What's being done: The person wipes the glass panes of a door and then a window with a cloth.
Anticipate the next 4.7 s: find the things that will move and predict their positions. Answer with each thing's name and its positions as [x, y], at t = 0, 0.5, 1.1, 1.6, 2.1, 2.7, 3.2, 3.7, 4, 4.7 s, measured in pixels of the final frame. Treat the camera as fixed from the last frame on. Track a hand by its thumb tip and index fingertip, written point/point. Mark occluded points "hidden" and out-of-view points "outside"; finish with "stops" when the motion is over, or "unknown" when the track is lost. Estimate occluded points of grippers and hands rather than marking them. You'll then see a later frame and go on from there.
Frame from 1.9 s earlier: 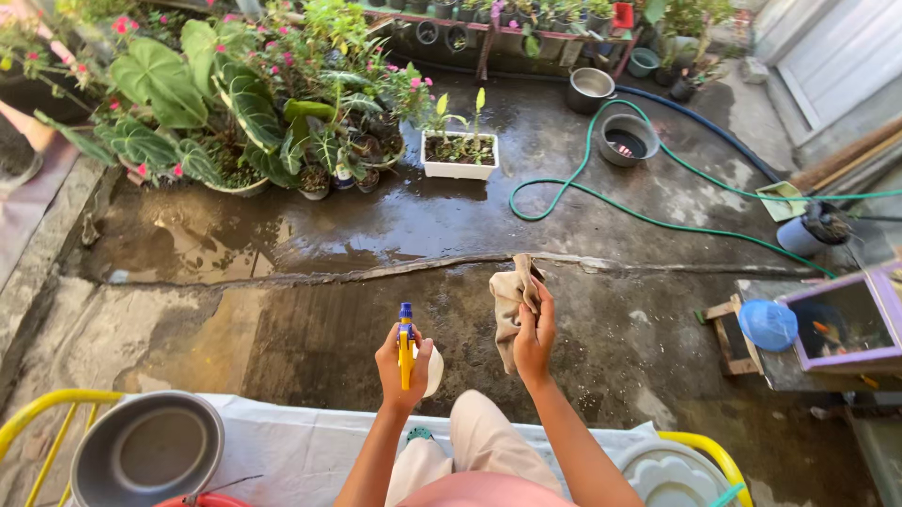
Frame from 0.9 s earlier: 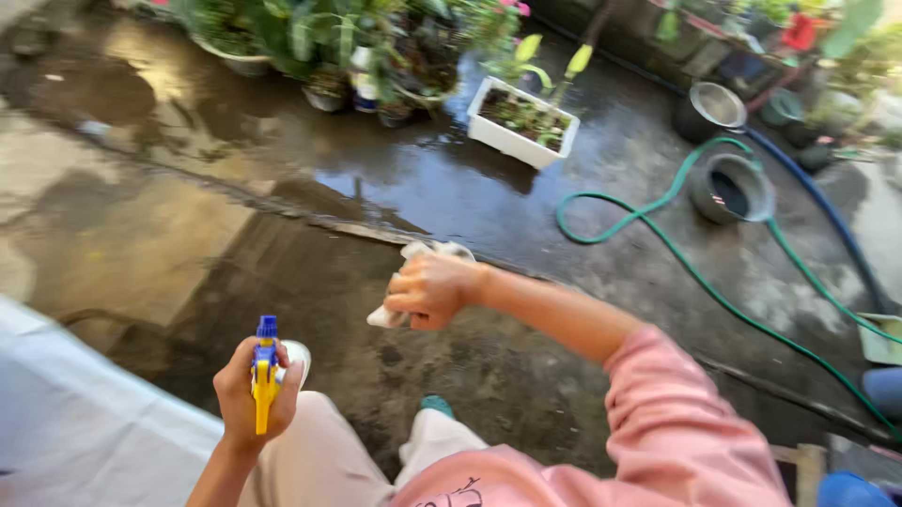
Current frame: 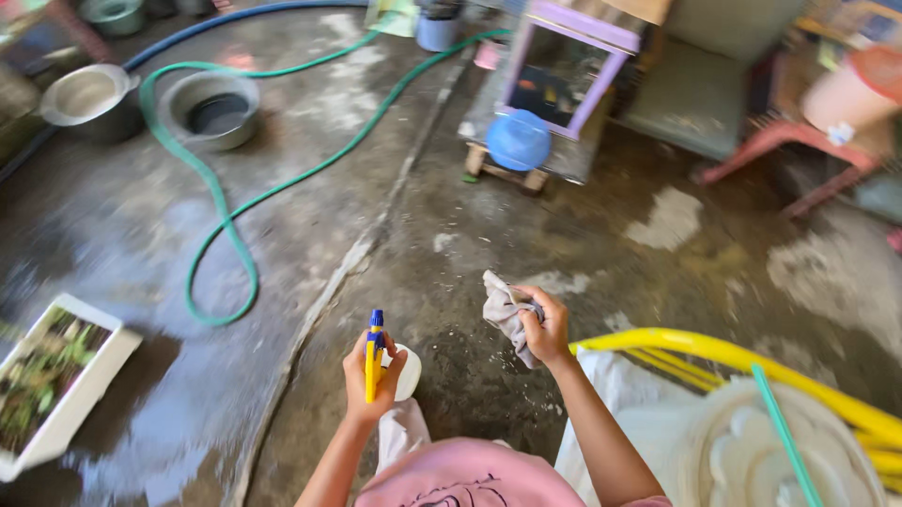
white spray bottle with yellow and blue trigger: [386, 365] [481, 230] [688, 172] [801, 116] outside outside outside outside outside outside
beige cloth: [509, 315] [599, 252] [766, 266] [855, 222] outside outside outside outside outside outside
left hand: [404, 349]/[389, 345] [500, 236]/[492, 225] [703, 181]/[701, 171] [813, 126]/[813, 117] outside outside outside outside outside outside
right hand: [529, 307]/[519, 287] [622, 260]/[630, 239] [789, 280]/[805, 271] [873, 235]/[891, 230] outside outside outside outside outside outside

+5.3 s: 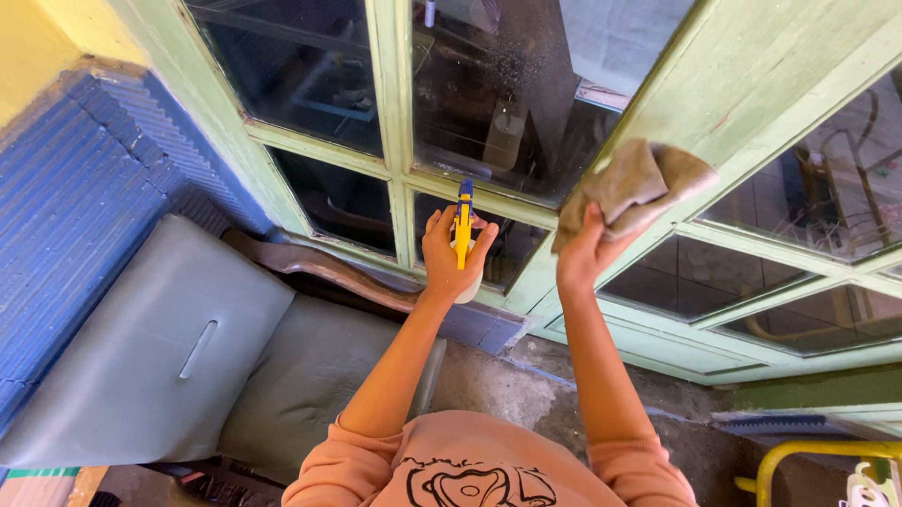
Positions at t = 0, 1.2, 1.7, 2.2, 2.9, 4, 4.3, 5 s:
white spray bottle with yellow and blue trigger: [465, 239] [402, 254] [379, 229] [407, 212] [401, 215] [384, 241] [381, 242] [382, 233]
beige cloth: [631, 190] [618, 63] [442, 19] outside outside [483, 65] [415, 66] [530, 119]
left hand: [494, 225]/[475, 224] [414, 232]/[407, 234] [389, 208]/[382, 209] [419, 188]/[412, 189] [411, 195]/[404, 196] [394, 222]/[387, 220] [390, 225]/[383, 221] [392, 219]/[386, 214]
right hand: [592, 200]/[660, 189] [590, 83]/[626, 30] [462, 62]/outside [504, 23]/outside outside [457, 67]/[484, 28] [422, 109]/[421, 62] [492, 122]/[524, 103]

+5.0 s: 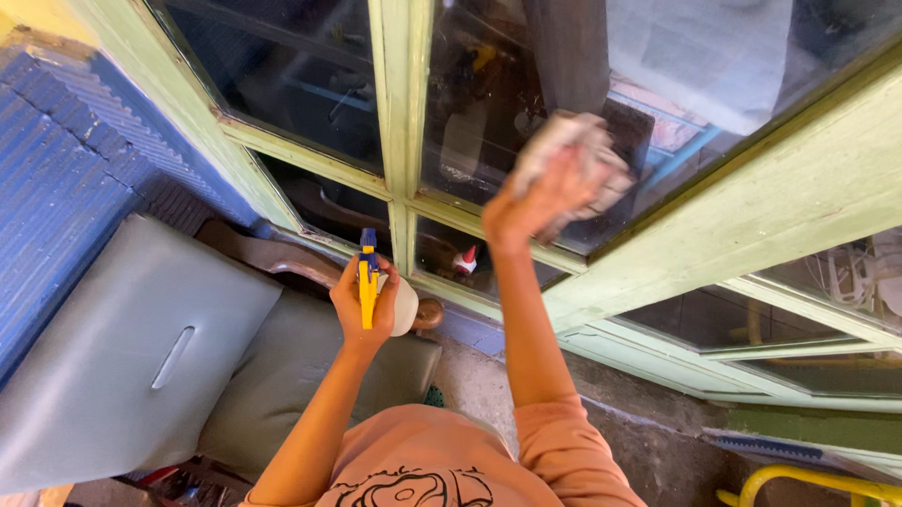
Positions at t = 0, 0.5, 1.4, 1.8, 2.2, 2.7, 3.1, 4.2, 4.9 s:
white spray bottle with yellow and blue trigger: [381, 293] [378, 311] [380, 312] [370, 311] [375, 316] [426, 345] [447, 359] [401, 351] [388, 361]
beige cloth: [574, 169] [461, 171] [565, 220] [494, 190] [443, 179] [524, 315] [526, 374] [464, 255] [515, 271]
left hand: [393, 276]/[386, 269] [387, 293]/[380, 286] [389, 294]/[384, 289] [380, 289]/[373, 283] [384, 301]/[378, 294] [441, 336]/[438, 322] [464, 343]/[455, 349] [402, 345]/[402, 341] [389, 351]/[391, 347]
right hand: [525, 165]/[569, 149] [454, 203]/[443, 193] [523, 227]/[547, 213] [455, 186]/[483, 167] [407, 199]/[418, 171] [533, 326]/[561, 311] [569, 364]/[548, 347] [453, 268]/[457, 249] [511, 270]/[519, 265]

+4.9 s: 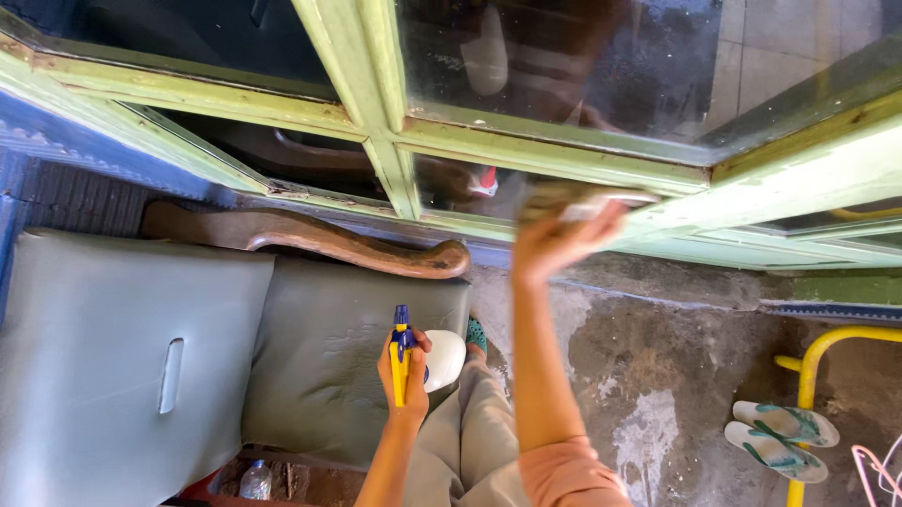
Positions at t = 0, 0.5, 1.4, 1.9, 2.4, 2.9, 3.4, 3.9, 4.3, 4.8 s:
white spray bottle with yellow and blue trigger: [420, 361] [411, 370] [405, 358] [406, 364] [400, 361] [387, 361] [391, 349] [402, 347] [401, 340] [402, 338]
beige cloth: [578, 206] [560, 220] [539, 233] [431, 214] [569, 239] [423, 230] [547, 238] [468, 244] [523, 242] [416, 251]
left hand: [419, 349]/[420, 337] [410, 356]/[411, 345] [421, 355]/[408, 345] [425, 363]/[409, 354] [418, 353]/[403, 347] [404, 353]/[390, 347] [408, 342]/[394, 336] [418, 338]/[404, 332] [416, 332]/[402, 326] [417, 328]/[401, 322]
right hand: [572, 205]/[583, 195] [560, 230]/[567, 217] [525, 237]/[549, 217] [425, 225]/[443, 193] [560, 243]/[594, 229] [421, 226]/[445, 204] [530, 235]/[562, 230] [472, 243]/[490, 229] [530, 233]/[529, 235] [428, 228]/[425, 226]

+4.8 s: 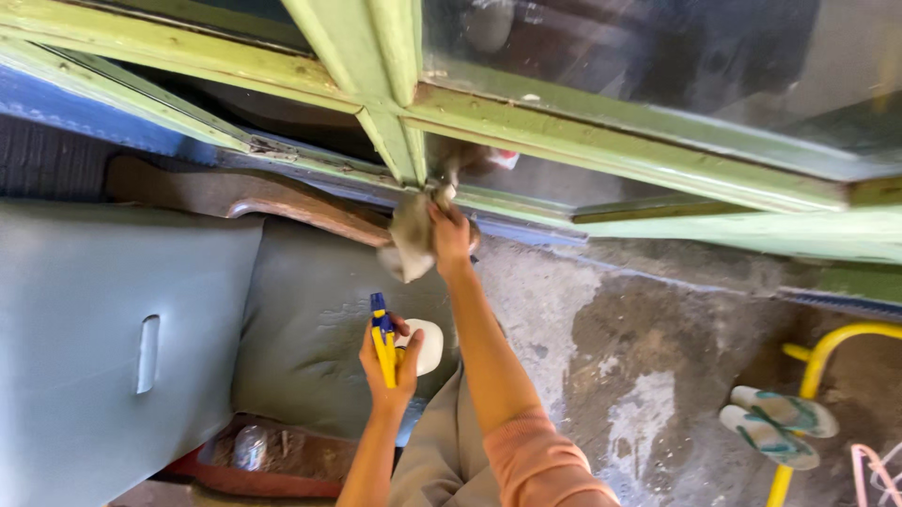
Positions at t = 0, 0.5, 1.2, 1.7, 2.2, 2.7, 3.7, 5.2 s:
white spray bottle with yellow and blue trigger: [402, 344] [349, 325] [271, 307] [232, 266] [225, 237] [212, 303] [220, 319] [237, 340]
beige cloth: [420, 232] [426, 311] [364, 182] [340, 138] [317, 153] [179, 115] [106, 98] [289, 163]
left hand: [419, 332]/[401, 324] [363, 292]/[342, 292] [298, 286]/[274, 282] [251, 246]/[234, 243] [255, 209]/[244, 211] [229, 281]/[220, 291] [234, 300]/[222, 311] [252, 320]/[243, 332]
right hand: [435, 207]/[432, 203] [436, 303]/[431, 275] [341, 218]/[376, 196] [324, 145]/[312, 127] [324, 179]/[317, 148] [113, 88]/[200, 78] [151, 129]/[100, 73] [280, 200]/[250, 191]

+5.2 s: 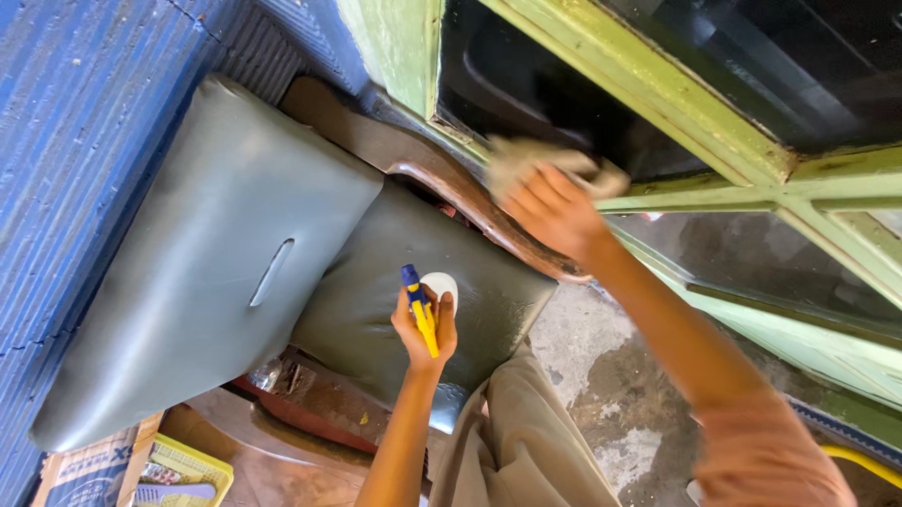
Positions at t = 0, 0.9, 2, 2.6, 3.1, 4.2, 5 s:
white spray bottle with yellow and blue trigger: [427, 306] [412, 302] [438, 308] [431, 320] [476, 332] outside outside
beige cloth: [547, 169] [497, 139] [564, 185] [453, 115] [554, 240] outside outside
left hand: [447, 292]/[432, 299] [436, 292]/[423, 295] [460, 293]/[443, 295] [450, 307]/[433, 306] [492, 319]/[480, 321] outside outside
right hand: [516, 196]/[498, 179] [496, 177]/[476, 159] [550, 220]/[538, 197] [433, 142]/[430, 129] [575, 270]/[552, 252] outside outside

